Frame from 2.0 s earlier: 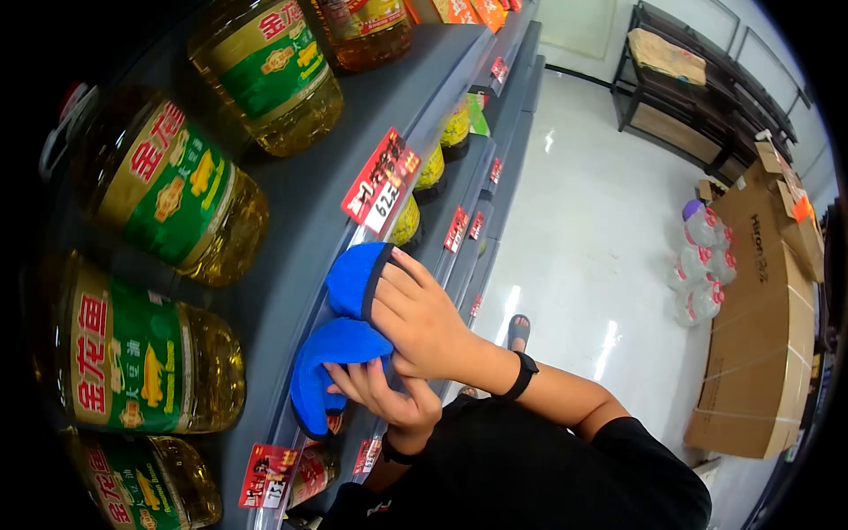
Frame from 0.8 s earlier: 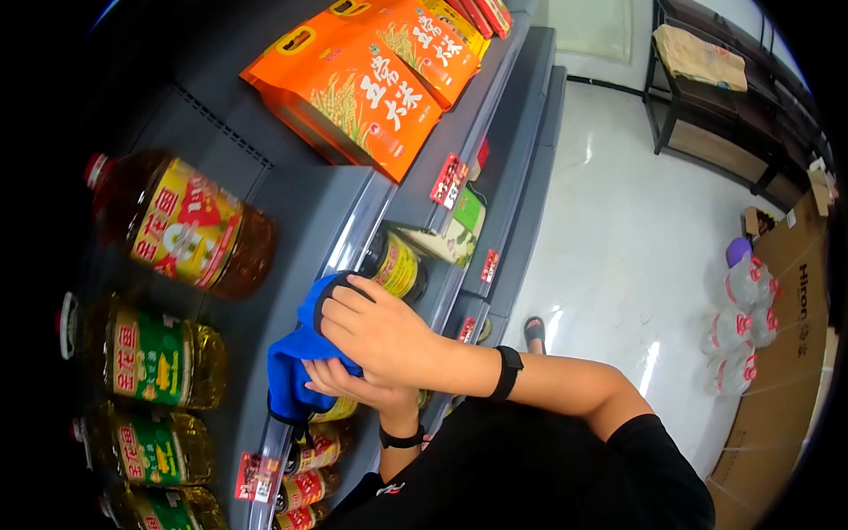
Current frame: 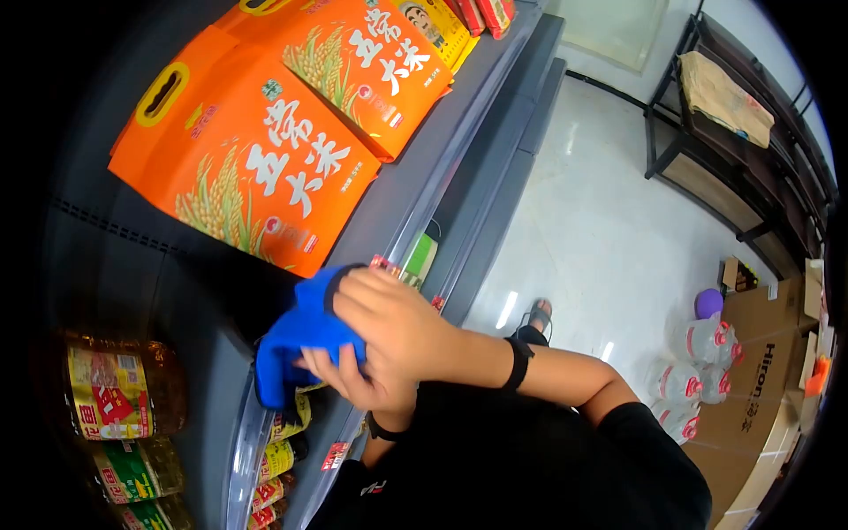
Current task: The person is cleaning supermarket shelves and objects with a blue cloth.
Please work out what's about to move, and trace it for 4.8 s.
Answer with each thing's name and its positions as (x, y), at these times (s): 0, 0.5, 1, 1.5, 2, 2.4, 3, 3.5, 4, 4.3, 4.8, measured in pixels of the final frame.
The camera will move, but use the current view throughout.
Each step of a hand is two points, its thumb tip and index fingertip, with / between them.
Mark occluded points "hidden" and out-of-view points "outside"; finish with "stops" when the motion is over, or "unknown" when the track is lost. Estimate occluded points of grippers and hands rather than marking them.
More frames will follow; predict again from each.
blue cloth with black trim: (303, 331) (409, 157) (444, 118) (475, 58) (492, 39) (519, 18) outside outside outside outside outside
left hand: (360, 346)/(341, 340) (460, 166)/(433, 141) (487, 128)/(453, 115) (514, 64)/(486, 56) (520, 58)/(508, 45) (542, 38)/(532, 22) (541, 4)/outside outside outside outside outside
right hand: (347, 333)/(336, 307) (453, 155)/(441, 141) (475, 119)/(464, 104) (504, 58)/(494, 48) (524, 45)/(513, 33) (551, 26)/(537, 14) outside outside outside outside outside

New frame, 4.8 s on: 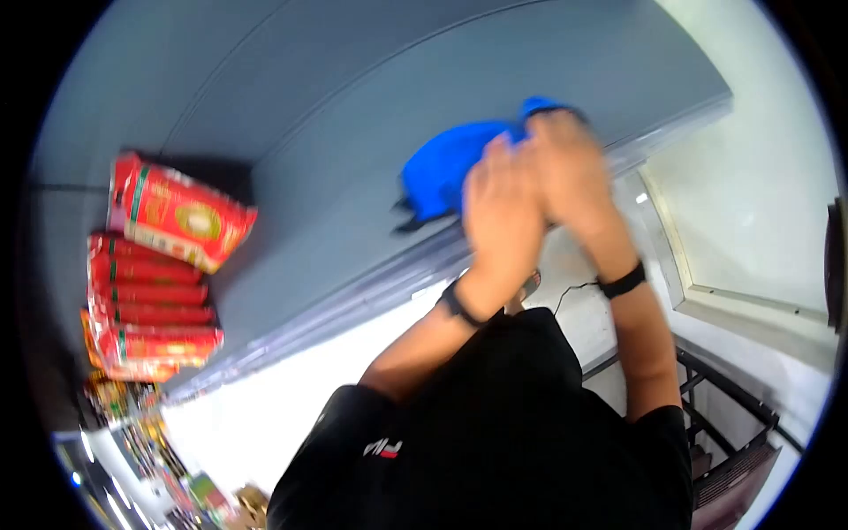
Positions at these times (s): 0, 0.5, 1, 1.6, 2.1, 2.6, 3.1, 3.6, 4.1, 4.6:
blue cloth with black trim: (464, 155) (519, 127) (296, 269) (417, 185) (648, 75) (604, 101) (432, 207) (577, 135) (674, 92) (667, 92)
left hand: (530, 186)/(524, 143) (571, 168)/(561, 129) (341, 298)/(312, 269) (491, 214)/(439, 184) (699, 113)/(685, 77) (652, 140)/(647, 107) (454, 244)/(443, 213) (593, 179)/(593, 144) (701, 120)/(699, 99) (671, 135)/(672, 108)
right hand: (528, 145)/(535, 123) (575, 117)/(582, 99) (321, 278)/(327, 241) (449, 194)/(448, 162) (690, 84)/(683, 66) (654, 108)/(655, 89) (477, 227)/(469, 201) (626, 158)/(618, 133) (707, 116)/(707, 92) (694, 123)/(693, 99)

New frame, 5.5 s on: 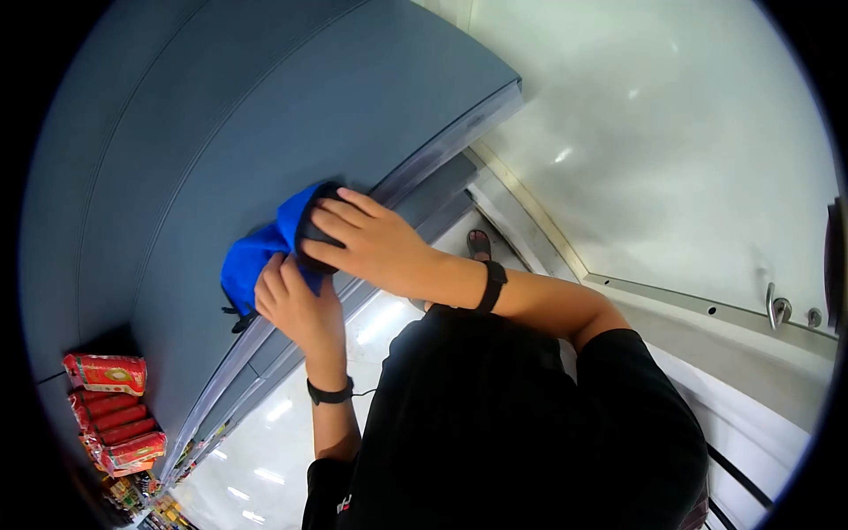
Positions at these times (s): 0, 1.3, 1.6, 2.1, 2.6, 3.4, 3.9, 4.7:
blue cloth with black trim: (274, 245) (452, 82) (379, 138) (306, 214) (394, 132) (385, 66) (340, 39) (370, 61)
left hand: (320, 268)/(294, 250) (491, 120)/(485, 84) (421, 175)/(403, 142) (344, 251)/(313, 224) (425, 168)/(403, 133) (461, 72)/(415, 48) (408, 30)/(364, 20) (436, 73)/(407, 41)
right hand: (334, 249)/(309, 238) (520, 100)/(501, 71) (447, 145)/(432, 115) (372, 213)/(345, 194) (466, 130)/(446, 102) (462, 42)/(422, 16) (395, 11)/outside (448, 35)/(416, 20)

